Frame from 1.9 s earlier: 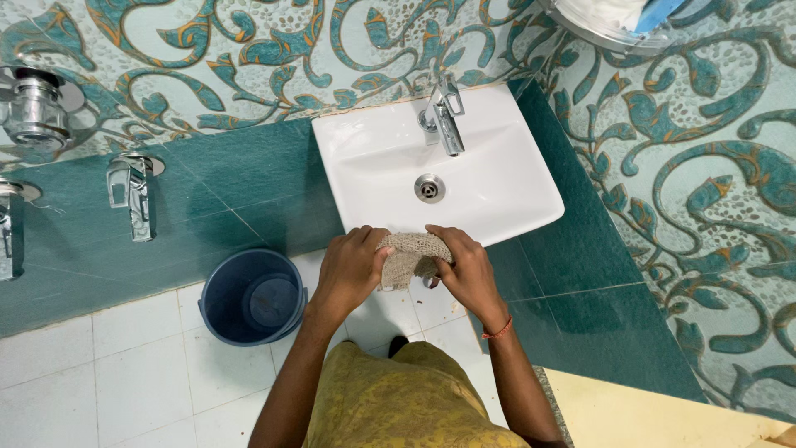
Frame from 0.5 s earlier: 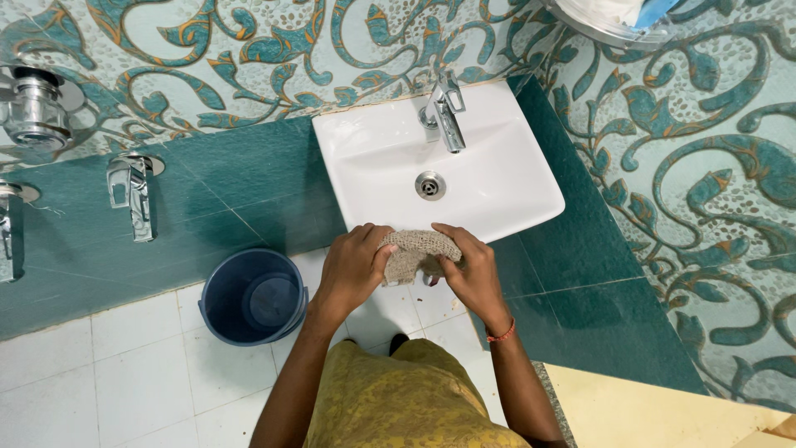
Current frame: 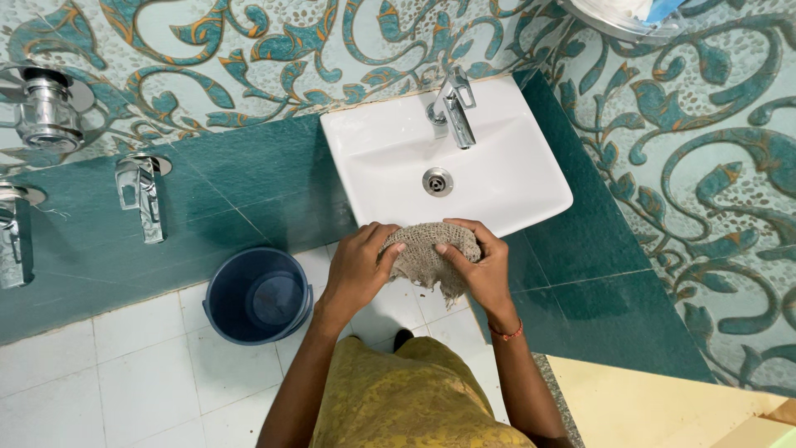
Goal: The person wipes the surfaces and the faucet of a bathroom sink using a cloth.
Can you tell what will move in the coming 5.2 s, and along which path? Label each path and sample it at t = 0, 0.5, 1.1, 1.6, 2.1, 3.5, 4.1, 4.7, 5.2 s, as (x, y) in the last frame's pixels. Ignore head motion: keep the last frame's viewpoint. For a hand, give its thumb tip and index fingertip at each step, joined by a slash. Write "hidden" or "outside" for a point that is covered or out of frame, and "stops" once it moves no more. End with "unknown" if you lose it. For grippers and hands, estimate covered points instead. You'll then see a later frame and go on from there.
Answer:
beige woven cloth: (429, 253) (438, 227) (431, 182) (435, 168) (410, 166) (377, 116) (353, 117) (345, 121) (386, 112)
left hand: (403, 245)/(398, 229) (387, 257)/(398, 229) (417, 181)/(430, 178) (405, 191)/(432, 188) (377, 175)/(412, 176) (328, 143)/(331, 128) (365, 160)/(351, 111) (352, 158)/(335, 112) (387, 148)/(381, 102)
right hand: (438, 246)/(445, 224) (452, 240)/(464, 210) (457, 199)/(451, 200) (437, 185)/(451, 175) (430, 152)/(441, 153) (372, 154)/(372, 99) (360, 155)/(351, 118) (353, 159)/(340, 124) (395, 144)/(387, 105)

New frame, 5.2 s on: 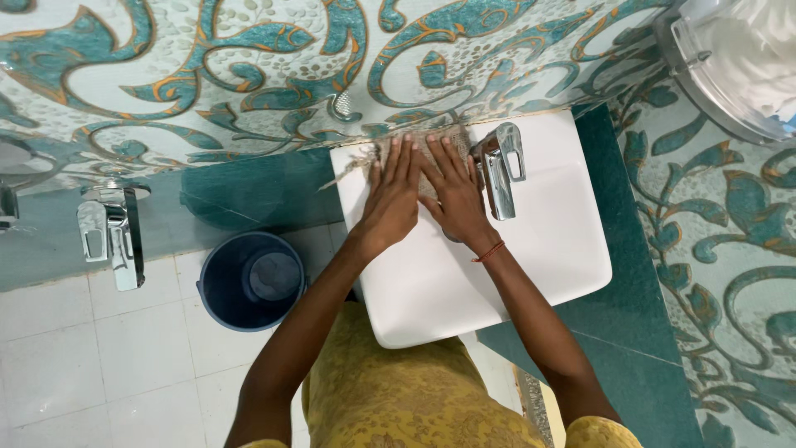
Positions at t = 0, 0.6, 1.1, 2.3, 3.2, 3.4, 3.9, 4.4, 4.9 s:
beige woven cloth: (414, 159) (369, 169) (390, 283) (552, 205) (429, 289) (490, 259) (392, 299) (403, 300) (496, 267)
left hand: (409, 200)/(410, 147) (354, 213)/(341, 159) (388, 338)/(388, 286) (502, 247)/(530, 216) (434, 339)/(419, 302) (489, 293)/(484, 265) (379, 348)/(382, 321) (412, 350)/(406, 321) (505, 296)/(494, 271)
right hand: (420, 198)/(417, 154) (361, 209)/(351, 162) (402, 329)/(389, 280) (539, 239)/(538, 200) (444, 330)/(422, 297) (490, 295)/(487, 265) (413, 351)/(394, 302) (431, 338)/(408, 301) (519, 294)/(500, 264)

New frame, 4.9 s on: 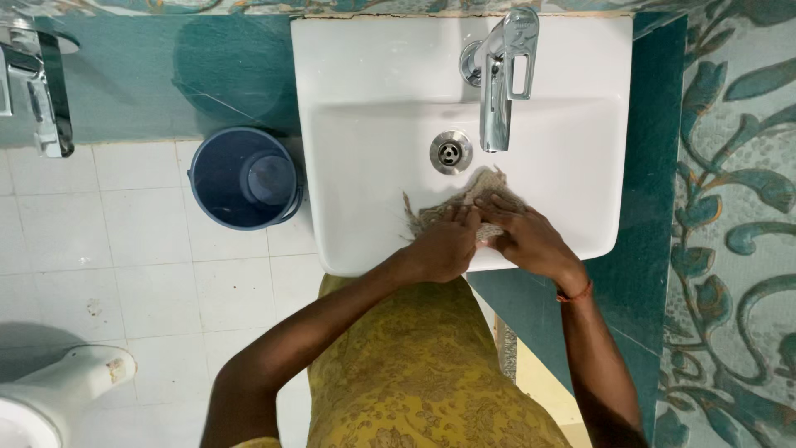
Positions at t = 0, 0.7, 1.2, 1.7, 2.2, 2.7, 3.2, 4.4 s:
beige woven cloth: (470, 212) (358, 253) (582, 240) (511, 205) (543, 236) (614, 146) (539, 137) (624, 87)
left hand: (472, 245)/(469, 215) (372, 306)/(355, 267) (571, 286)/(565, 249) (510, 234)/(499, 208) (526, 281)/(526, 233) (580, 196)/(591, 154) (502, 183)/(513, 139) (587, 122)/(603, 97)
right hand: (488, 246)/(475, 209) (383, 291)/(356, 247) (579, 286)/(572, 242) (512, 242)/(499, 219) (541, 278)/(535, 236) (608, 195)/(603, 144) (517, 175)/(523, 126) (620, 128)/(633, 73)

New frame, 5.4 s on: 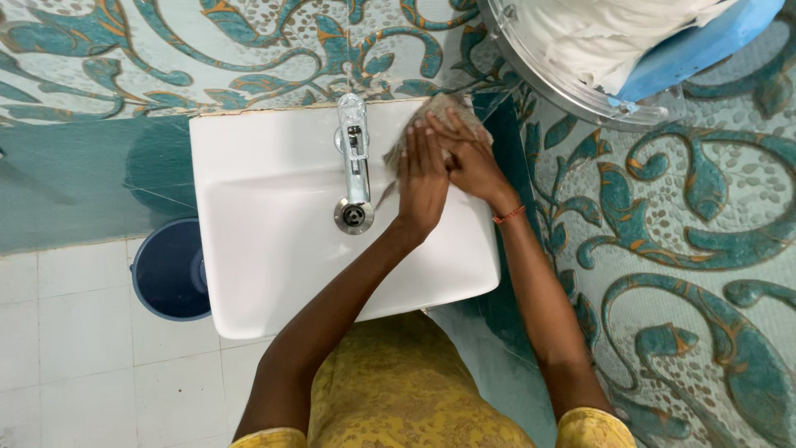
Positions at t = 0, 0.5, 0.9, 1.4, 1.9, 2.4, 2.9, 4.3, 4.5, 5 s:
beige woven cloth: (435, 134) (467, 165) (395, 197) (266, 240) (454, 203) (398, 268) (288, 305) (203, 193) (214, 195) (256, 285)
left hand: (429, 162)/(422, 126) (440, 194)/(454, 165) (372, 224)/(384, 196) (269, 290)/(272, 255) (430, 240)/(449, 207) (372, 298)/(381, 282) (280, 363)/(290, 310) (188, 250)/(204, 202) (199, 250)/(215, 207) (232, 356)/(252, 305)
right hand: (450, 165)/(416, 134) (468, 197)/(461, 164) (393, 220)/(388, 188) (300, 274)/(285, 247) (460, 239)/(453, 214) (393, 293)/(388, 269) (311, 345)/(293, 308) (237, 244)/(218, 202) (246, 252)/(236, 219) (266, 326)/(256, 300)

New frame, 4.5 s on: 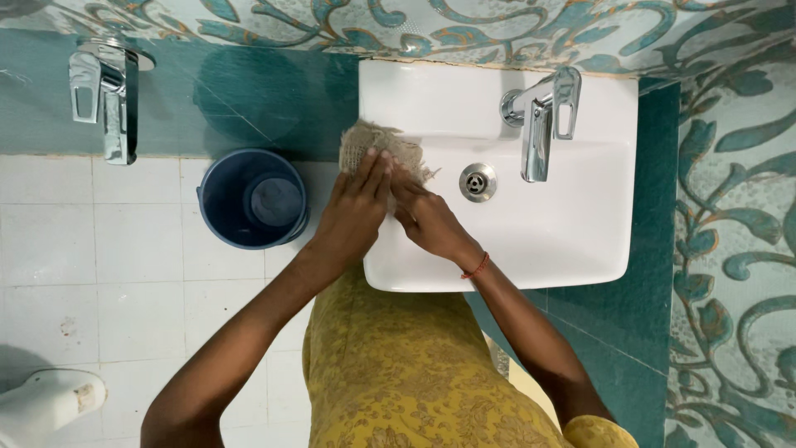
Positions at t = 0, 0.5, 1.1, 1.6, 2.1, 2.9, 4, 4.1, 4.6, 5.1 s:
beige woven cloth: (381, 152) (403, 246) (590, 217) (420, 163) (396, 105) (390, 109) (582, 123) (583, 109) (625, 139) (490, 182)
left hand: (362, 206)/(386, 166) (380, 309)/(397, 264) (549, 248)/(566, 231) (398, 211)/(406, 176) (354, 151)/(383, 103) (354, 161)/(374, 106) (539, 169)/(567, 127) (560, 156)/(574, 108) (610, 170)/(634, 134) (477, 201)/(479, 186)
right hand: (399, 213)/(391, 178) (417, 287)/(404, 260) (585, 251)/(579, 223) (425, 212)/(414, 171) (400, 149)/(390, 100) (384, 153)/(386, 105) (579, 158)/(576, 116) (582, 142)/(574, 102) (643, 177)/(645, 139) (498, 200)/(494, 191)

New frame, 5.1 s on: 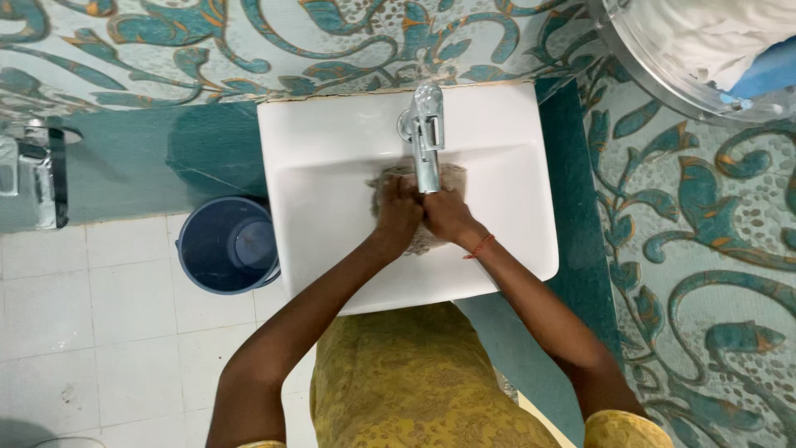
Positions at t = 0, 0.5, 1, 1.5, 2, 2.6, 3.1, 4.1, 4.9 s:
beige woven cloth: (418, 199) (345, 263) (518, 250) (313, 279) (478, 258) (440, 181) (384, 261) (374, 294) (378, 280)
left hand: (408, 218)/(410, 204) (345, 301)/(349, 273) (493, 279)/(505, 251) (295, 347)/(310, 295) (450, 292)/(465, 258) (415, 226)/(420, 198) (344, 257)/(361, 240) (361, 330)/(385, 279) (331, 238)/(322, 264)
right hand: (426, 215)/(425, 207) (369, 288)/(344, 269) (519, 276)/(515, 255) (329, 319)/(308, 287) (479, 288)/(481, 265) (437, 220)/(436, 188) (392, 277)/(383, 252) (422, 268)/(396, 267) (435, 294)/(443, 277)

